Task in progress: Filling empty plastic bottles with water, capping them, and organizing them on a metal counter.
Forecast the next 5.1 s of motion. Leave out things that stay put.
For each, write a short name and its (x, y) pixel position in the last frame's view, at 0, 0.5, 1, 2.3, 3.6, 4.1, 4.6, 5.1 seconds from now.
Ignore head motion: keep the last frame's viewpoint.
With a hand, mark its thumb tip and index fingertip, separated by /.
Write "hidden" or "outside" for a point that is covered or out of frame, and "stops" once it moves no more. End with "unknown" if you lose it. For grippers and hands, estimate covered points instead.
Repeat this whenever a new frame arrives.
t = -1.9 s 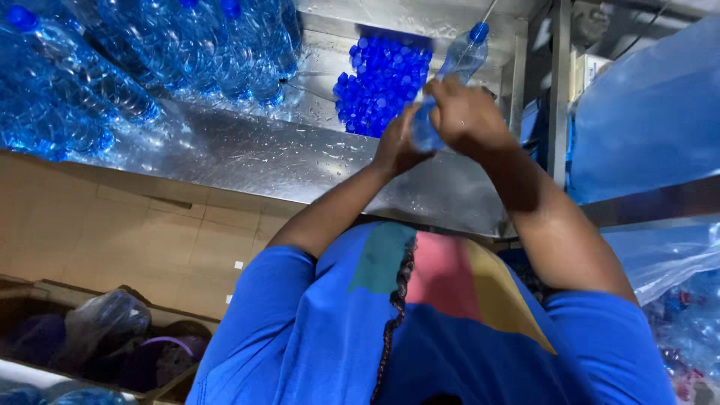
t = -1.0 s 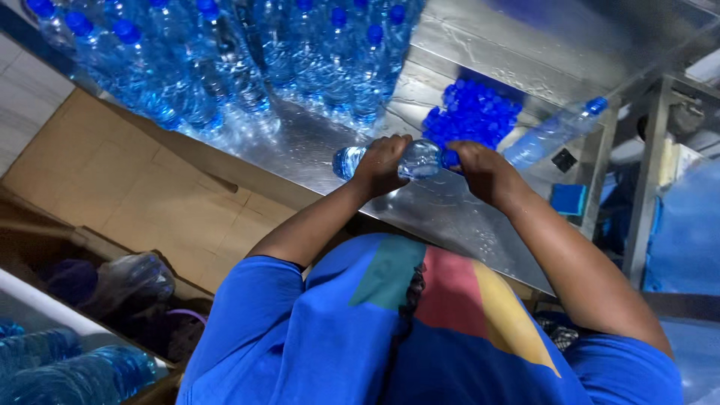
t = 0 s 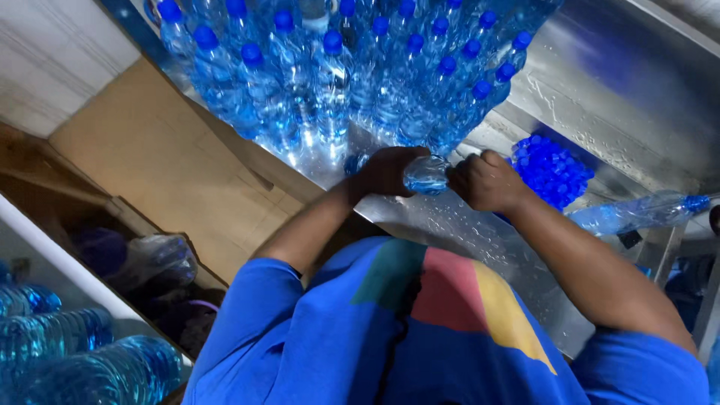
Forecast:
clear blue plastic bottle: (405, 172) (390, 154) (386, 148) (301, 125) stops
left hand: (419, 190)/(427, 151) (399, 171)/(403, 124) (402, 165)/(385, 119) (327, 143)/(274, 132) outside outside outside outside
right hand: (447, 173)/(455, 169) (416, 146)/(431, 135) (404, 135)/(420, 119) (570, 245)/(605, 246) outside outside outside outside

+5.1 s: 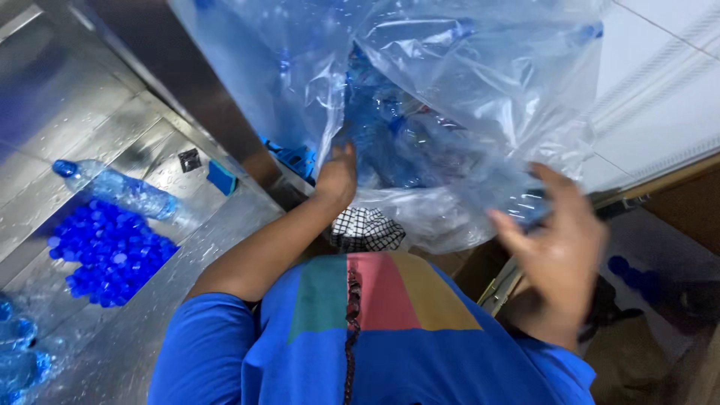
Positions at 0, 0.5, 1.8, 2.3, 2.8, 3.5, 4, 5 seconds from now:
clear blue plastic bottle: (120, 189) (120, 189) (120, 189) (120, 189) (120, 189) (114, 185) (57, 198) outside
clear blue plastic bottle: (504, 194) (505, 188) (192, 199) (159, 166) (151, 162) (152, 167) (108, 185) (92, 208)
clear blue plastic bottle: hidden (319, 182) (102, 269) (157, 263) (144, 267) stops
left hand: (344, 167)/(348, 145) (299, 183)/(295, 154) (154, 270)/(87, 238) (194, 284)/(145, 244) (118, 208)/(59, 194) (129, 177)/(87, 174) (82, 195)/(35, 197) outside
right hand: (486, 211)/(532, 165) (490, 220)/(544, 146) (207, 239)/(227, 189) (173, 191)/(193, 145) (159, 181)/(181, 142) (157, 184)/(177, 139) (124, 206)/(122, 169) (187, 179)/(182, 177)

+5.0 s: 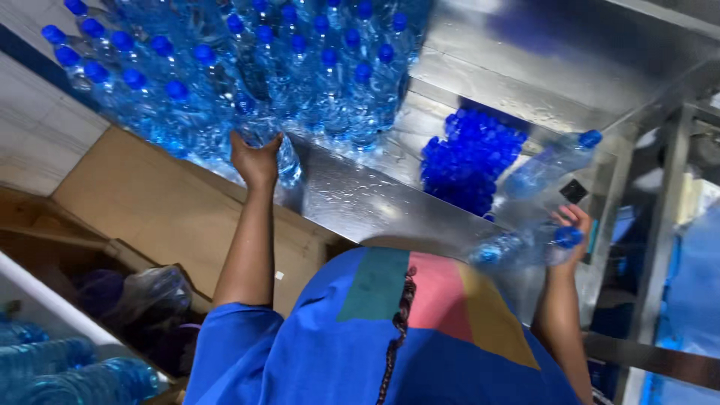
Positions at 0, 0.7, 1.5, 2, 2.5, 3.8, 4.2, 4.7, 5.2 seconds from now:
clear blue plastic bottle: (268, 146) (336, 143) (343, 146) (364, 158) (381, 164) (389, 172) (361, 155) (366, 170) (353, 154)
blue bottle cap: hidden hidden hidden hidden hidden hidden (375, 132) (395, 139) (367, 125)
left hand: (282, 137)/(239, 132) (352, 156)/(332, 131) (371, 171)/(353, 127) (386, 173)/(379, 136) (401, 177)/(398, 147) (390, 185)/(398, 152) (371, 178)/(377, 139) (374, 186)/(380, 149) (361, 176)/(364, 135)
right hand: (578, 215)/(572, 205) (438, 174)/(439, 168) (341, 124)/(346, 115) (374, 126)/(383, 131) (419, 127)/(424, 140) (427, 148)/(449, 154) (392, 156)/(397, 140) (399, 144)/(411, 151) (372, 131)/(386, 130)

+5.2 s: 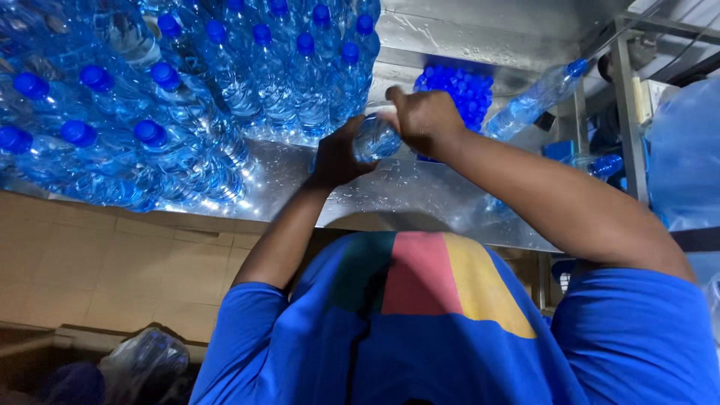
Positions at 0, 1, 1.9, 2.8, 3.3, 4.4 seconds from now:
clear blue plastic bottle: (362, 144) (296, 122) (238, 143) stops
clear blue plastic bottle: (551, 183) (551, 183) (551, 183) (594, 138) (572, 128) (578, 128)
blue bottle cap: (373, 109) (303, 95) (219, 100) stops
left hand: (377, 165)/(368, 120) (320, 133)/(286, 122) (340, 157)/(311, 148) (526, 134)/(519, 96) (553, 118)/(522, 78) (540, 110)/(522, 87)
right hand: (386, 114)/(398, 109) (398, 98)/(412, 111) (488, 128)/(508, 137) (563, 146)/(592, 135) (543, 135)/(567, 126) (551, 134)/(578, 119)

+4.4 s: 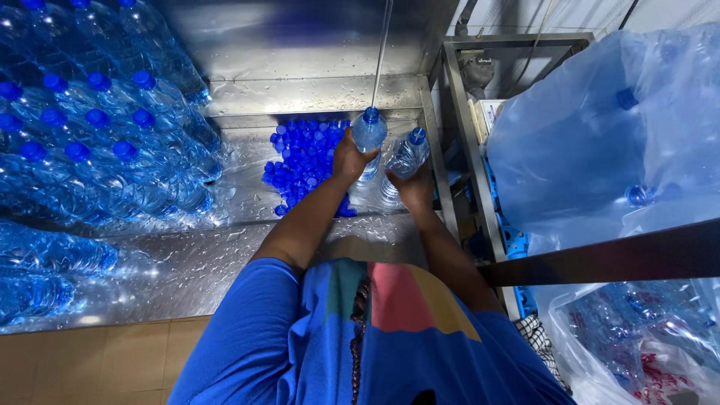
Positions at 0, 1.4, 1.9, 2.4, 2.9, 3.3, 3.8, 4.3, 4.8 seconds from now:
clear blue plastic bottle: (367, 142) (365, 141) (366, 140) (368, 141) (335, 137) (262, 200) (208, 246) (233, 254) (243, 236)
clear blue plastic bottle: (404, 164) (401, 164) (402, 163) (403, 163) (378, 143) (366, 144) (371, 148) stops
left hand: (376, 149)/(355, 131) (378, 155)/(353, 132) (386, 154)/(351, 127) (387, 146)/(358, 123) (355, 148)/(320, 122) (287, 204)/(247, 182) (240, 251)/(199, 229) (272, 259)/(236, 212) (269, 241)/(242, 208)
right hand: (387, 172)/(409, 153) (382, 169)/(414, 151) (383, 172)/(409, 155) (384, 171)/(409, 154) (358, 159)/(388, 140) (346, 164)/(383, 139) (253, 208)/(247, 202) (222, 234)/(236, 225) (284, 204)/(278, 188)

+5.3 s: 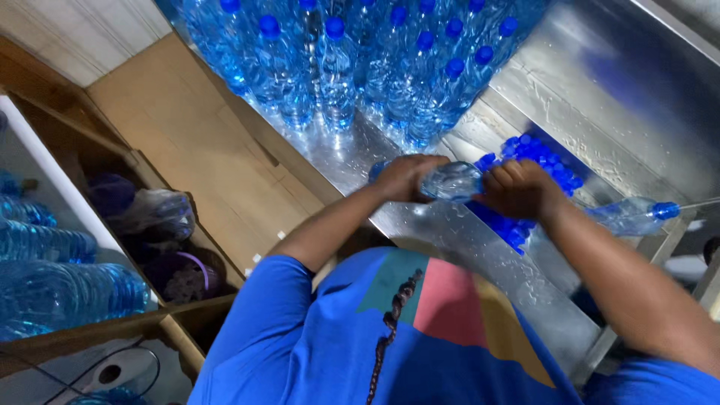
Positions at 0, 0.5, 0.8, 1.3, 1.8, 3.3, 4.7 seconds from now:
clear blue plastic bottle: (433, 180) (400, 185) (350, 132) (305, 109) (305, 109) hidden hidden
blue bottle cap: (483, 181) (457, 209) (359, 120) (288, 74) (288, 74) hidden hidden
pile of blue bottle caps: (529, 180) (529, 180) (529, 180) (524, 181) (529, 192) (622, 288) (622, 288)
left hand: (436, 198)/(450, 158) (414, 190)/(425, 181) (355, 139)/(347, 123) (325, 138)/(271, 110) (421, 187)/(421, 175) outside outside
right hand: (482, 191)/(500, 185) (463, 200)/(458, 211) (438, 157)/(427, 169) (450, 181)/(464, 169) (498, 233)/(500, 236) outside outside

